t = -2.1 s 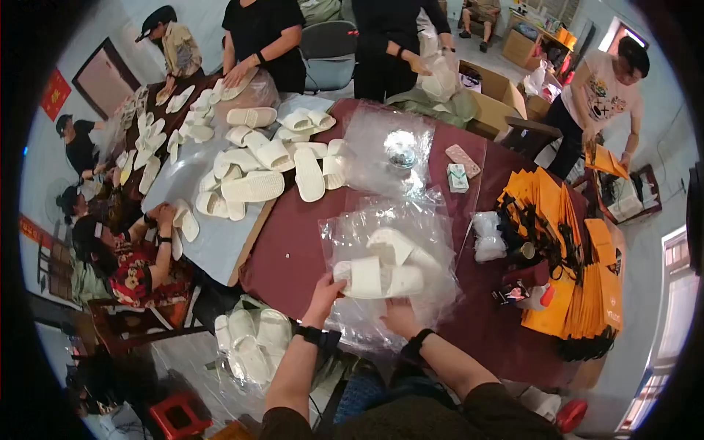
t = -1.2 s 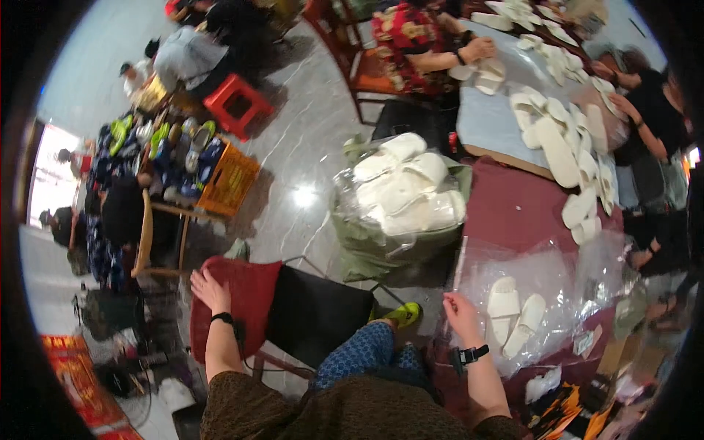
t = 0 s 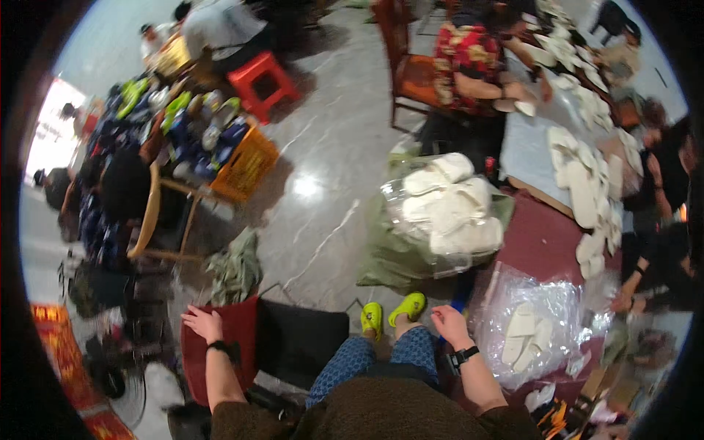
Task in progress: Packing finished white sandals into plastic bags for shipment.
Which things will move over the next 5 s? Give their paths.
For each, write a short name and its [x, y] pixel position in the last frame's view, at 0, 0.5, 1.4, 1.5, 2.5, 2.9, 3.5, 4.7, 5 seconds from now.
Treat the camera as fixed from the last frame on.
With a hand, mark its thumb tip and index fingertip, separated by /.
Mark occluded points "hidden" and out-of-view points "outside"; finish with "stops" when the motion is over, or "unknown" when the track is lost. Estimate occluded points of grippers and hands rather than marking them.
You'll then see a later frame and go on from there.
red-backed chair with black seat: [262, 341] [275, 337] hidden hidden hidden hidden hidden hidden hidden
green water bottle with strap: [403, 152] [403, 152] [399, 164] [397, 161] [395, 148] [424, 79] [541, 234] [560, 246] [560, 246]
left hand: [210, 314]/[189, 306] [389, 217]/[374, 197] [388, 165]/[390, 159] [385, 165]/[388, 159] [393, 145]/[394, 143] [410, 86]/[415, 85] [548, 204]/[554, 201] [394, 181]/[370, 166] [402, 176]/[392, 176]
right hand: [435, 316]/[436, 311] [510, 227]/[515, 223] [500, 234]/[508, 232] [500, 234]/[509, 232] [479, 229]/[480, 229] [468, 203]/[479, 201] [523, 231]/[545, 241] [510, 195]/[512, 196] [487, 205]/[493, 209]

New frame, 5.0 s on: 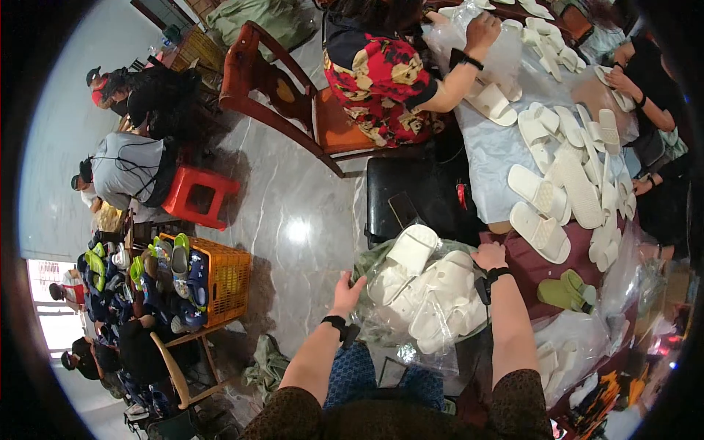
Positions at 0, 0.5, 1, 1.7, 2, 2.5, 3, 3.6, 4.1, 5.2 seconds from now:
green sack of bagged white sandals: [422, 295] [424, 301] [432, 307] [433, 305] [419, 319] [414, 336] [412, 335] [386, 359] [264, 384] [121, 190]
left hand: [366, 278]/[357, 275] [353, 289]/[352, 283] [341, 302]/[339, 296] [352, 313]/[349, 311] [319, 318]/[319, 313] [321, 344]/[313, 340] [310, 360]/[303, 352] [302, 353]/[312, 349] [246, 382]/[256, 377] [138, 258]/[147, 253]
right hand: [473, 253]/[482, 251] [491, 263]/[493, 260] [504, 295]/[507, 289] [488, 329]/[481, 323] [475, 355]/[471, 348] [466, 364]/[478, 360] [475, 343]/[487, 327] [449, 354]/[453, 351] [343, 364]/[346, 356] [185, 137]/[190, 136]

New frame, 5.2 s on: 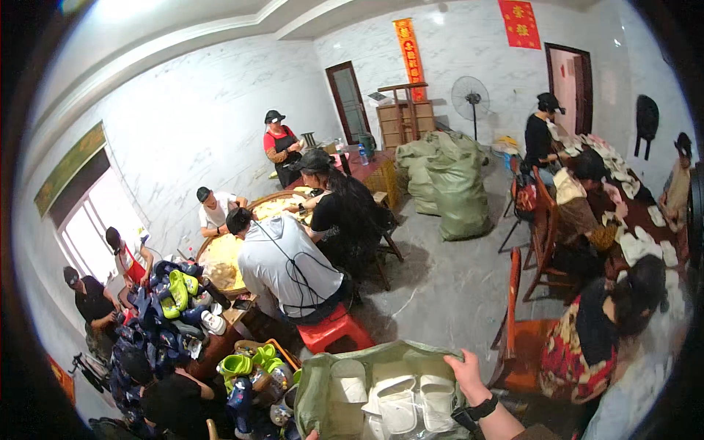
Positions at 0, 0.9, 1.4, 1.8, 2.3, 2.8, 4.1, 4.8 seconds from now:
green sack of bagged white sandals: [383, 396] [447, 236] [466, 202] [476, 185] [474, 170] [465, 182] [475, 197] hidden
left hand: [315, 429]/[324, 425] [400, 240]/[406, 247] [432, 204]/[435, 211] [439, 185]/[443, 191] [441, 173]/[445, 178] [437, 187]/[438, 193] [457, 190]/[456, 194] [506, 227]/[506, 231]
right hand: [447, 357]/[448, 356] [499, 224]/[499, 224] [511, 191]/[512, 193] [519, 180]/[519, 183] [511, 157]/[511, 158] [483, 173]/[488, 175] [486, 208]/[487, 211] [446, 299]/[443, 304]

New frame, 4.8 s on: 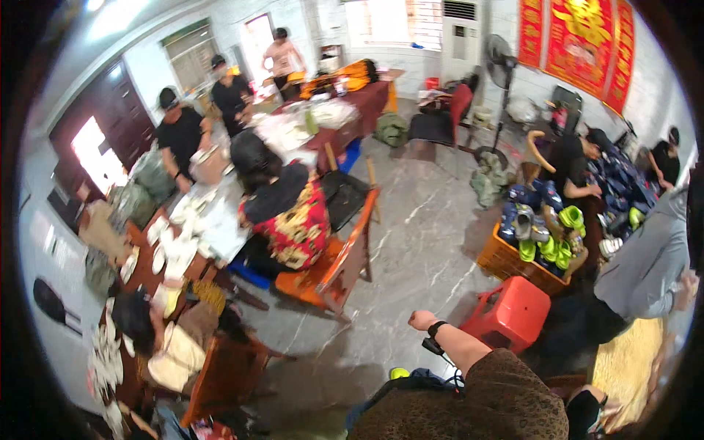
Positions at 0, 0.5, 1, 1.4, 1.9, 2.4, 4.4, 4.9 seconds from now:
empty green woven sack: [489, 178] [489, 178] [489, 178] [489, 178] [489, 178] [486, 175] [385, 103] [370, 84]
left hand: [285, 404]/[287, 405] [340, 311]/[340, 315] [382, 249]/[379, 251] [416, 222]/[413, 227] [417, 197]/[415, 203] [424, 210]/[423, 217] [370, 106]/[369, 106] [360, 93]/[358, 94]
right hand: [407, 325]/[410, 324] [450, 291]/[451, 294] [487, 230]/[486, 237] [488, 196]/[489, 201] [481, 185]/[481, 186] [479, 192]/[479, 193] [396, 97]/[394, 102] [379, 93]/[367, 94]

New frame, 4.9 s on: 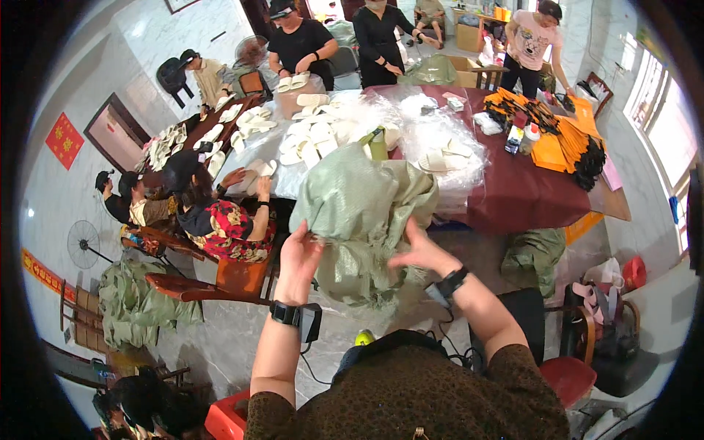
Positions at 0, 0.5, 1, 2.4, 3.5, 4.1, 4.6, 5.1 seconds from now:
empty green woven sack: [363, 220] [383, 251] [383, 260] [391, 268] [391, 213] [429, 288] [429, 276] [355, 270]
left hand: [307, 217]/[319, 211] [367, 272]/[365, 247] [324, 214]/[348, 206] [314, 279]/[328, 276] [345, 219]/[326, 199] [339, 265]/[326, 255] [337, 272]/[339, 259] [353, 304]/[348, 294]
right hand: [395, 246]/[396, 217] [416, 203]/[393, 207] [444, 268]/[438, 271] [429, 303]/[438, 278] [413, 248]/[415, 245] [546, 275]/[544, 277] [367, 316]/[362, 278] [367, 249]/[353, 240]

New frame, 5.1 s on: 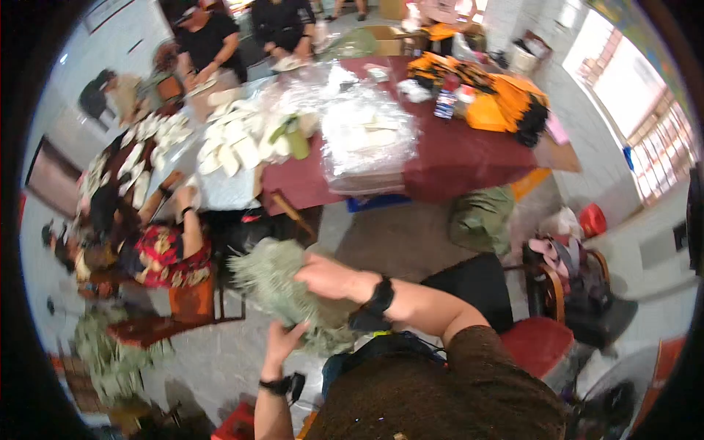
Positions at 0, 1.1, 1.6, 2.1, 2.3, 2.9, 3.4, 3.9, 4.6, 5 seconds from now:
green water bottle with strap: [295, 137] [295, 137] [295, 137] [295, 137] [295, 137] [295, 137] [295, 137] [295, 137] [268, 150] [222, 261]
empty green woven sack: [288, 291] [294, 289] [267, 243] [270, 242] [263, 236] [289, 247] [281, 254] [288, 242] [286, 240] [286, 255]
left hand: [298, 322]/[291, 310] [234, 349]/[232, 345] [223, 291]/[219, 292] [240, 307]/[238, 310] [234, 314]/[234, 316] [268, 316]/[263, 325] [246, 301]/[241, 303] [269, 298]/[259, 297] [279, 287]/[269, 288] [272, 291]/[269, 291]
right hand: [293, 271]/[276, 263] [321, 210]/[321, 207] [292, 149]/[292, 142] [279, 175]/[275, 172] [266, 177]/[258, 174] [270, 207]/[277, 212] [277, 222]/[266, 219] [282, 169]/[272, 164] [252, 140]/[253, 136] [218, 256]/[213, 251]

